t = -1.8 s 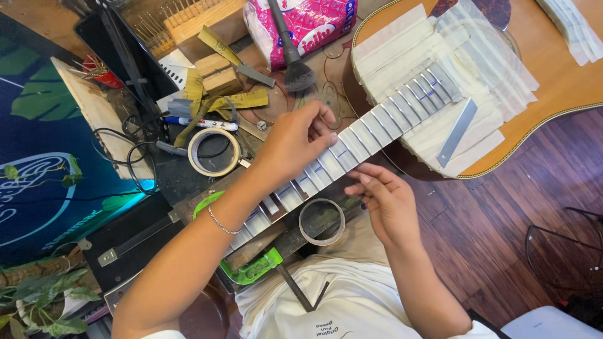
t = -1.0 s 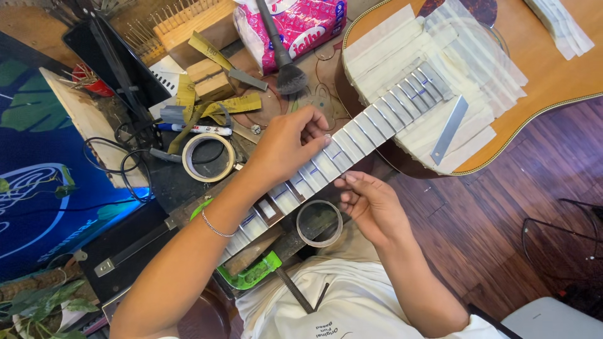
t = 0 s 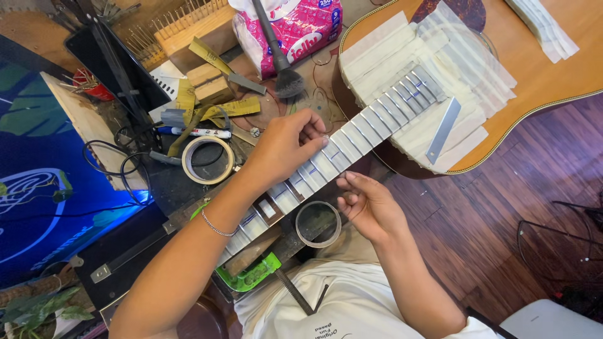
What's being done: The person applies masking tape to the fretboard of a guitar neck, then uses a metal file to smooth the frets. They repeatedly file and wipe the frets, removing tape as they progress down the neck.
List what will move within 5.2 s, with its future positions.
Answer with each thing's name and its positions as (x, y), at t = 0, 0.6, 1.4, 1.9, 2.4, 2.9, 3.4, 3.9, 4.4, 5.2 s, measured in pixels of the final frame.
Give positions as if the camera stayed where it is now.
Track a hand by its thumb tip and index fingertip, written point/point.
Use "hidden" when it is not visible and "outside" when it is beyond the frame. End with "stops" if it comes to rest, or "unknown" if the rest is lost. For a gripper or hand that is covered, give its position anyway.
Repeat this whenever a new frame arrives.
masking tape strip with blue mark: (334, 156) (334, 156) (334, 156) (334, 156) (334, 156) (334, 156) (334, 157) (327, 138) (364, 122) (378, 151)
left hand: (321, 142)/(323, 133) (321, 142)/(322, 132) (320, 143)/(322, 134) (321, 144)/(322, 134) (321, 142)/(322, 134) (320, 142)/(322, 133) (320, 142)/(322, 134) (319, 140)/(321, 130) (321, 145)/(323, 131) (329, 156)/(318, 147)
right hand: (350, 177)/(343, 174) (389, 178)/(377, 169) (354, 185)/(343, 174) (348, 178)/(344, 178) (348, 175)/(346, 175) (350, 173)/(348, 173) (347, 159)/(345, 160) (325, 129)/(324, 131) (380, 116)/(377, 125) (378, 139)/(399, 158)

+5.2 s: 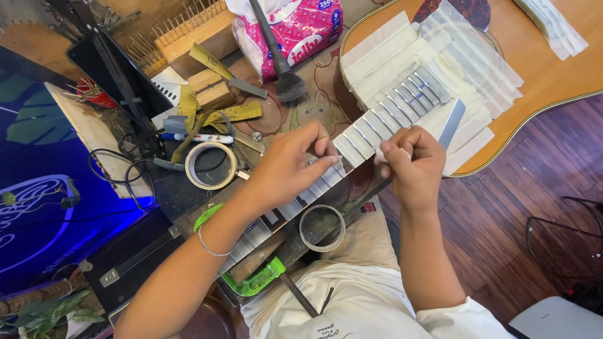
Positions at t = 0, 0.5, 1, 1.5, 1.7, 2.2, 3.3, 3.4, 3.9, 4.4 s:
masking tape strip with blue mark: (383, 153) (342, 155) (376, 166) (377, 135) (341, 145) hidden (314, 120) stops
left hand: (332, 160)/(321, 152) (352, 177)/(347, 129) (366, 167)/(375, 160) (401, 131)/(375, 141) (370, 134)/(336, 155) (342, 120)/(332, 146) (321, 123)/(326, 96) (321, 119)/(328, 92) (326, 116)/(319, 131) (317, 136)/(320, 104)
right hand: (382, 141)/(404, 160) (359, 166)/(357, 158) (383, 177)/(381, 157) (410, 157)/(418, 151) (411, 156)/(415, 154) (413, 156)/(413, 155) (416, 153)/(425, 151) (422, 149)/(431, 147) (416, 155)/(418, 156) (422, 154)/(421, 146)

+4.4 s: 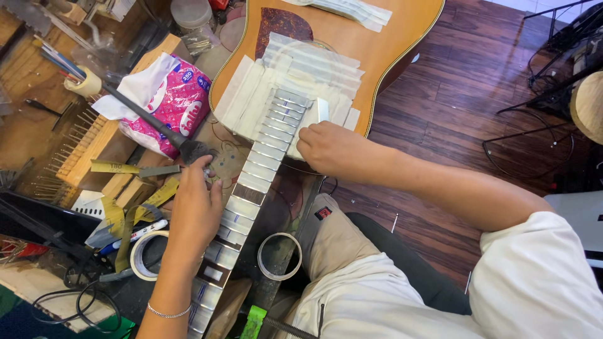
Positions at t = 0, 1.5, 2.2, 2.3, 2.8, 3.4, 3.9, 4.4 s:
plain masking tape strip: (303, 132) (228, 213) (219, 229) (218, 229) (232, 232) (230, 237) stops
left hand: (218, 183)/(207, 157) (194, 191)/(189, 189) (220, 224)/(217, 201) (218, 221)/(214, 202) (217, 228)/(217, 218) (210, 231)/(212, 231) stops
right hand: (311, 152)/(309, 146) (246, 208)/(243, 208) (230, 244)/(227, 240) (231, 244)/(228, 240) (246, 238)/(245, 240) (246, 246)/(250, 253) (246, 249)/(251, 257) (245, 250)/(250, 258)

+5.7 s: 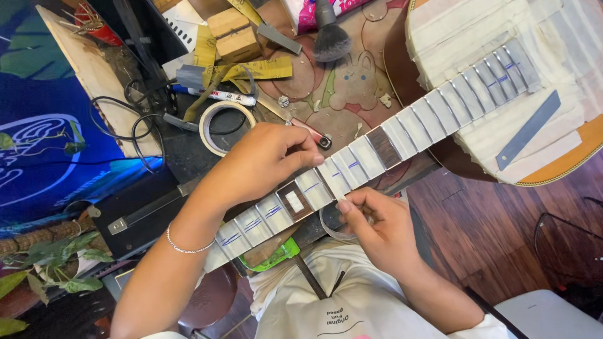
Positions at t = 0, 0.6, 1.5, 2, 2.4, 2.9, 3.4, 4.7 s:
left hand: (324, 157)/(317, 162) (319, 157)/(306, 168) (319, 156)/(306, 165) (318, 156)/(308, 165) (318, 157)/(308, 166) (317, 158)/(304, 165) (317, 155)/(306, 166) (317, 157)/(296, 167)

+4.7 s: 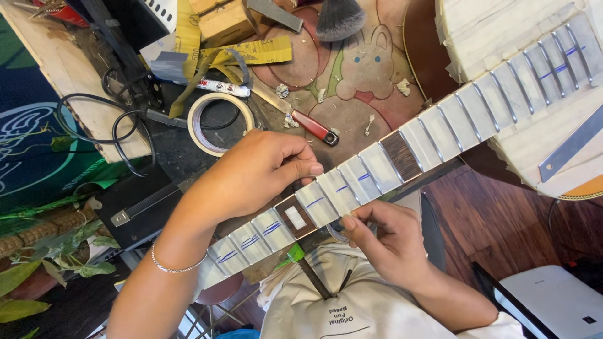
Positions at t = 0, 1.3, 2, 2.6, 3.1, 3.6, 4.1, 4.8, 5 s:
left hand: (321, 167)/(296, 180) (320, 165)/(312, 179) (308, 137)/(306, 146) (336, 206)/(332, 157) (307, 184)/(318, 169) (308, 175)/(323, 155) (295, 164)/(317, 155) (293, 169)/(315, 161) (294, 171)/(314, 162)
right hand: (346, 219)/(350, 229) (350, 218)/(352, 226) (352, 246)/(348, 206) (364, 249)/(353, 236) (347, 233)/(338, 212) (349, 235)/(333, 209) (353, 230)/(340, 207) (346, 224)/(340, 211) (340, 211)/(338, 205)

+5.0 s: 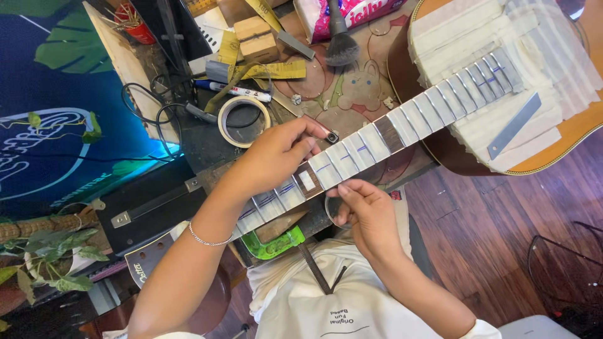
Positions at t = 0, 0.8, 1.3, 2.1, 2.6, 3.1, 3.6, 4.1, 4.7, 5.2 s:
left hand: (309, 140)/(324, 137) (311, 142)/(323, 138) (314, 144)/(324, 141) (314, 145)/(320, 141) (313, 138)/(318, 133) (322, 202)/(323, 201) (324, 194)/(324, 194) (325, 197)/(324, 196) (326, 196)/(327, 193) (338, 218)/(341, 210)
right hand: (340, 188)/(338, 185) (339, 188)/(340, 186) (348, 191)/(348, 193) (341, 187)/(340, 193) (337, 193)/(329, 189) (339, 198)/(334, 195) stops

